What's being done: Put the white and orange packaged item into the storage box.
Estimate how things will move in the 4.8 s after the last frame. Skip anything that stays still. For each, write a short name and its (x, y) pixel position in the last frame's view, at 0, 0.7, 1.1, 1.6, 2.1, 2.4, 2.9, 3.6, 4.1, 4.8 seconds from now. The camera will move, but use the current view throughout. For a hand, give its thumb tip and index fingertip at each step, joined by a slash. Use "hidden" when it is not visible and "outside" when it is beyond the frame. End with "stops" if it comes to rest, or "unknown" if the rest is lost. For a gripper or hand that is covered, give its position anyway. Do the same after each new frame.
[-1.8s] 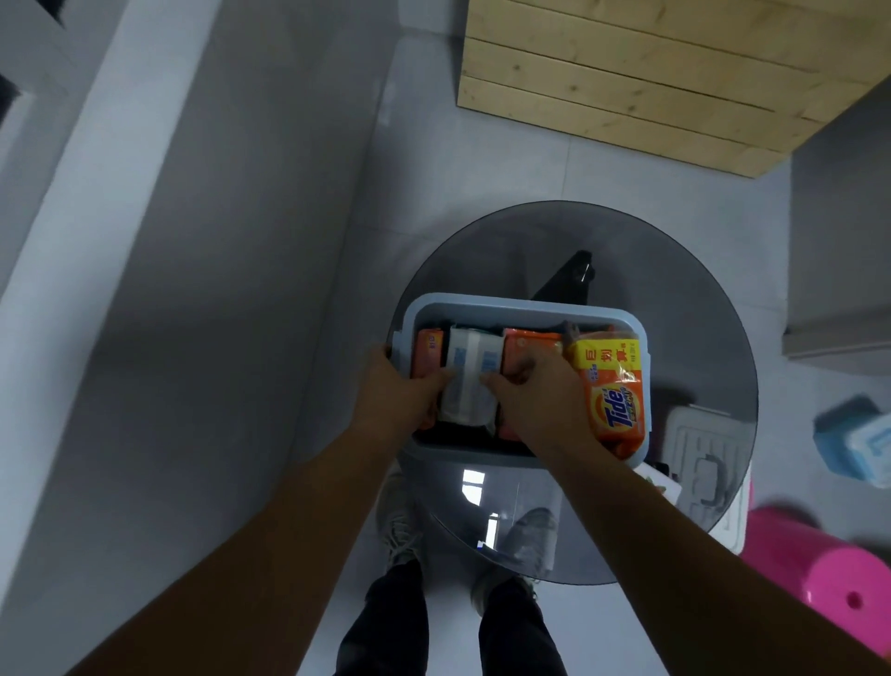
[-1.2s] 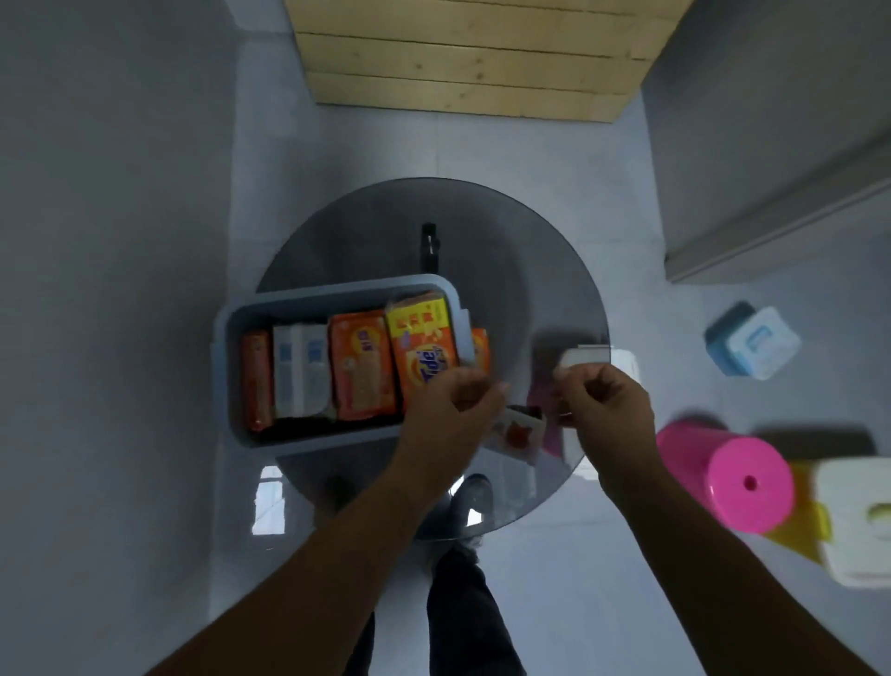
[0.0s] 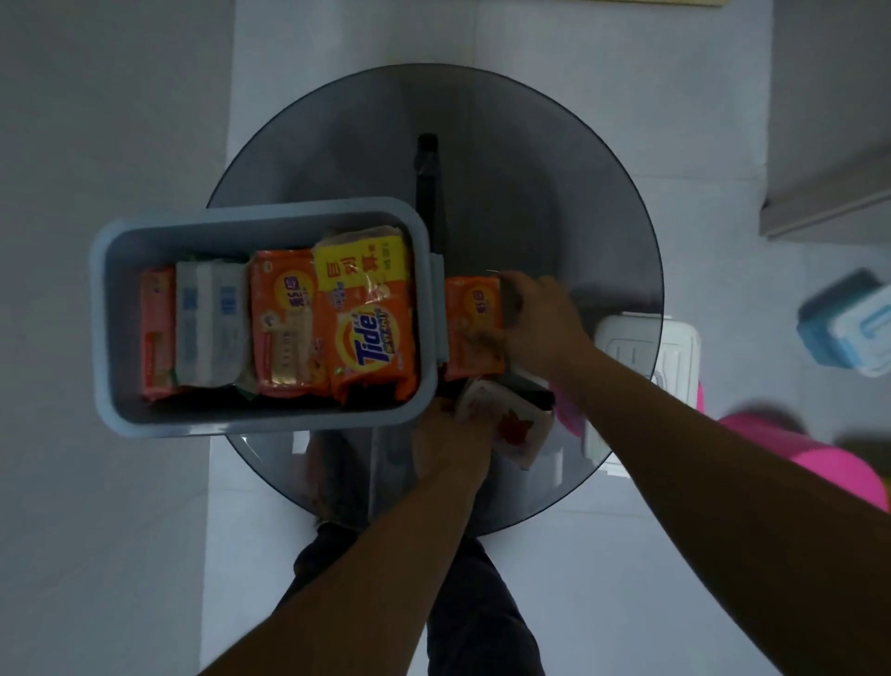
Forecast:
white packet with pink flower: (507, 421) (526, 394) (537, 397) (555, 413) (232, 372) (131, 339) (170, 329) (165, 333) (148, 334) (165, 338)
small orange soap pack: (475, 326) (562, 334) (581, 347) (619, 383) (388, 335) (201, 318) (244, 316) (258, 320) stops
left hand: (479, 410)/(474, 406) (536, 396)/(494, 370) (541, 403)/(496, 378) (568, 409)/(543, 388) (196, 339)/(194, 322) (110, 305)/(86, 294) (139, 293)/(153, 290) (129, 310)/(117, 303) (134, 281)/(109, 276) (613, 401)/(578, 380)
right hand: (465, 336)/(491, 281) (535, 342)/(562, 315) (563, 353)/(587, 325) (601, 383)/(618, 358) (375, 323)/(408, 300) (178, 300)/(236, 277) (214, 303)/(270, 291) (263, 315)/(293, 305) (262, 308)/(285, 303) (682, 463)/(676, 460)

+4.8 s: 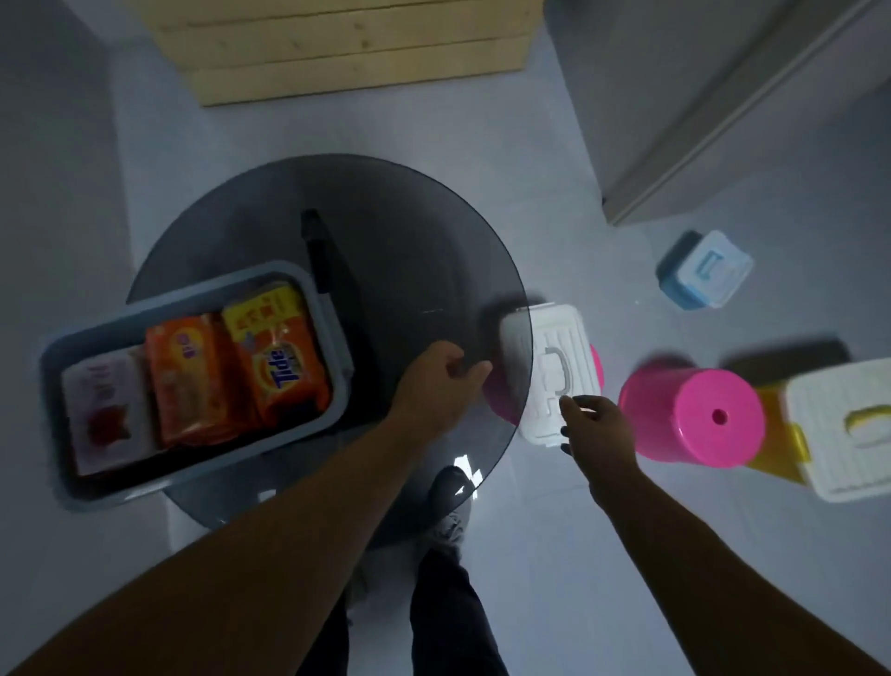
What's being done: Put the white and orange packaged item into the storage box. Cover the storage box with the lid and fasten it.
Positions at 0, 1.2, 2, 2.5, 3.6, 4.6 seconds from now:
white box lid with gray handle: (551, 374) (565, 373) (714, 274) (169, 333) (160, 385) (150, 385)
left hand: (487, 365)/(464, 360) (560, 341)/(538, 303) (665, 208)/(589, 177) outside (71, 416)/(43, 420) (32, 414)/(82, 412)
right hand: (557, 398)/(561, 402) (590, 398)/(599, 423) (758, 314)/(775, 326) (321, 255)/(341, 248) (301, 320)/(305, 292) (299, 318)/(320, 312)

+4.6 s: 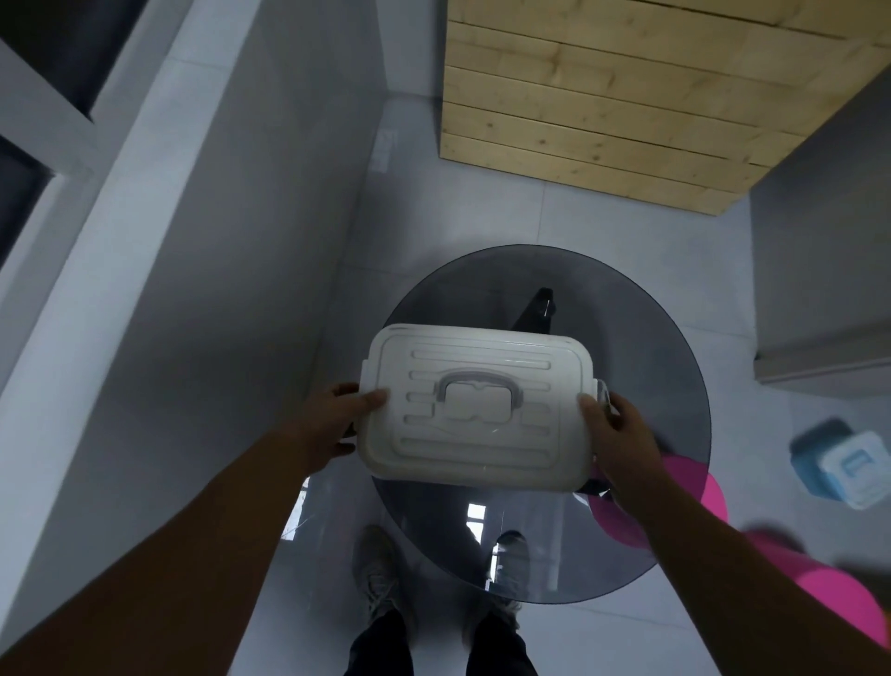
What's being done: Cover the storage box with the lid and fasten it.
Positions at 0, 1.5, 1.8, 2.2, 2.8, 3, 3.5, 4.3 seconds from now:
left hand: (397, 394)/(383, 393) (391, 402)/(370, 369) (394, 402)/(368, 369) (393, 402)/(375, 367) (397, 401)/(377, 368) stops

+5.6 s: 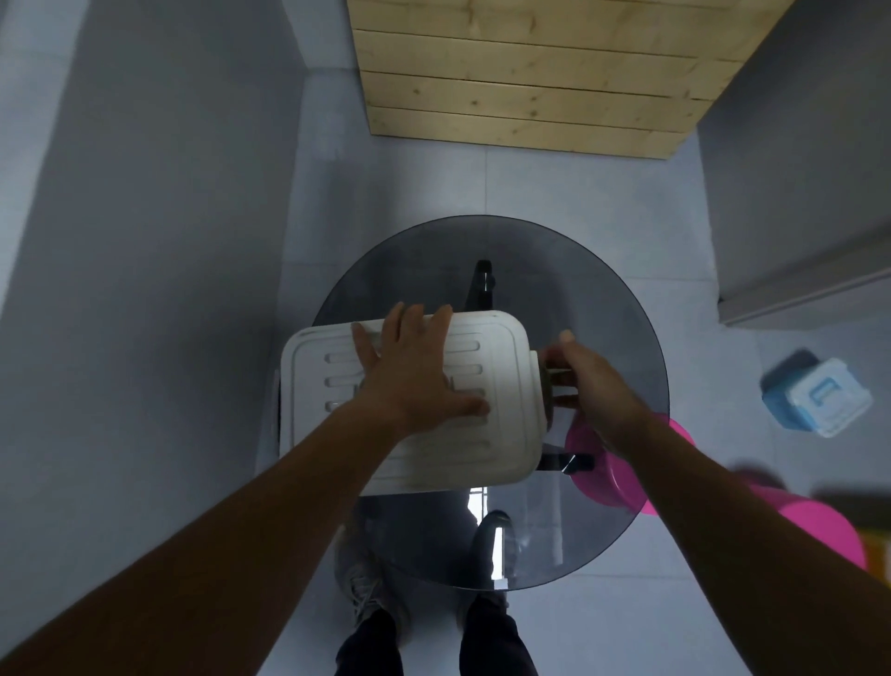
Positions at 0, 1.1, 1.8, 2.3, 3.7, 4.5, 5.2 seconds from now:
left hand: (487, 400)/(447, 301) (505, 403)/(484, 297) (521, 401)/(485, 294) (523, 400)/(486, 295) (528, 399)/(484, 294) (525, 400)/(485, 293) (520, 393)/(480, 290)
right hand: (561, 335)/(529, 365) (520, 363)/(519, 366) (518, 364)/(526, 364) (521, 364)/(529, 364) (513, 400)/(531, 376) (515, 404)/(529, 373) (512, 382)/(521, 364)

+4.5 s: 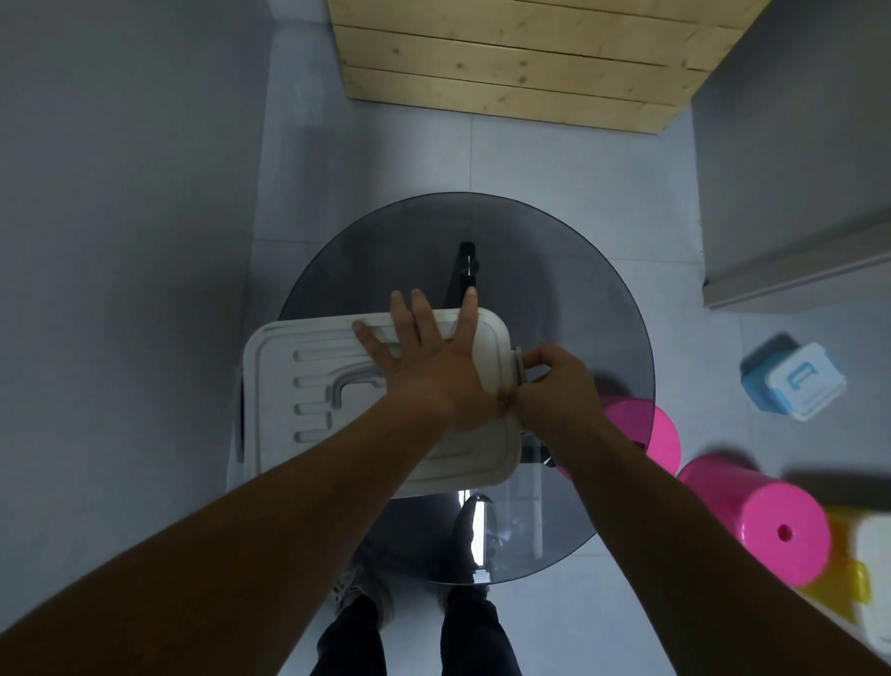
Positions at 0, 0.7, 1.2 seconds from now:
left hand: (509, 398)/(468, 282) (504, 391)/(462, 279) (345, 367)/(268, 356)
right hand: (498, 403)/(514, 371) (495, 380)/(505, 359) (504, 382)/(512, 365)

